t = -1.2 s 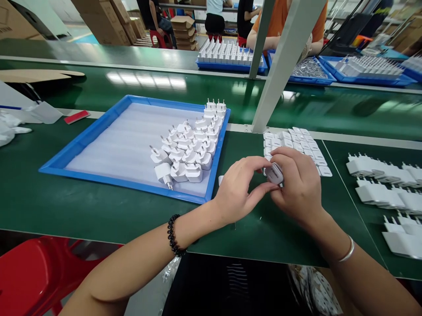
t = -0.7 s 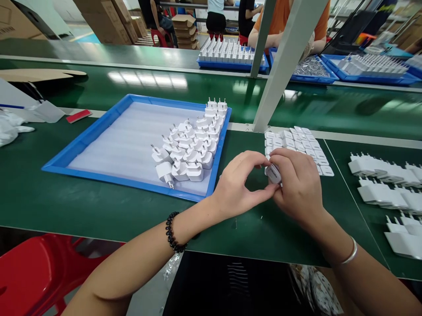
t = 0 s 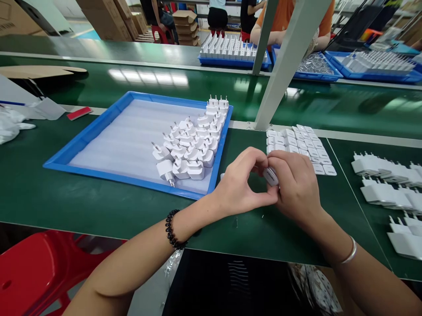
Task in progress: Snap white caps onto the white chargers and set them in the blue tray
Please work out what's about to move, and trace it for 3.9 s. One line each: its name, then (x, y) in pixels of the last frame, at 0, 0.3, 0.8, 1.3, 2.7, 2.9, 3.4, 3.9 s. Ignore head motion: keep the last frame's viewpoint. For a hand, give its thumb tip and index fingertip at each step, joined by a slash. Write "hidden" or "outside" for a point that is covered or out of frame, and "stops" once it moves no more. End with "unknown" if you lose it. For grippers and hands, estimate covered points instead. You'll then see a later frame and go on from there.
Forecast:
white charger: (271, 176) (270, 178) (280, 176) (290, 187) (273, 185) (274, 182) (273, 167) (240, 143)
white charger cap: (269, 177) (269, 179) (279, 178) (288, 191) (272, 187) (258, 195) (248, 192) (239, 190)
left hand: (272, 187)/(270, 173) (271, 188)/(265, 180) (285, 192)/(283, 171) (288, 205)/(290, 186) (275, 193)/(268, 187) (277, 192)/(262, 194) (275, 172)/(264, 162) (249, 139)/(238, 137)
right hand: (272, 170)/(264, 166) (273, 172)/(263, 169) (277, 173)/(271, 166) (278, 183)/(277, 172) (269, 178)/(263, 176) (271, 179)/(263, 174) (267, 171)/(269, 161) (244, 183)/(253, 170)

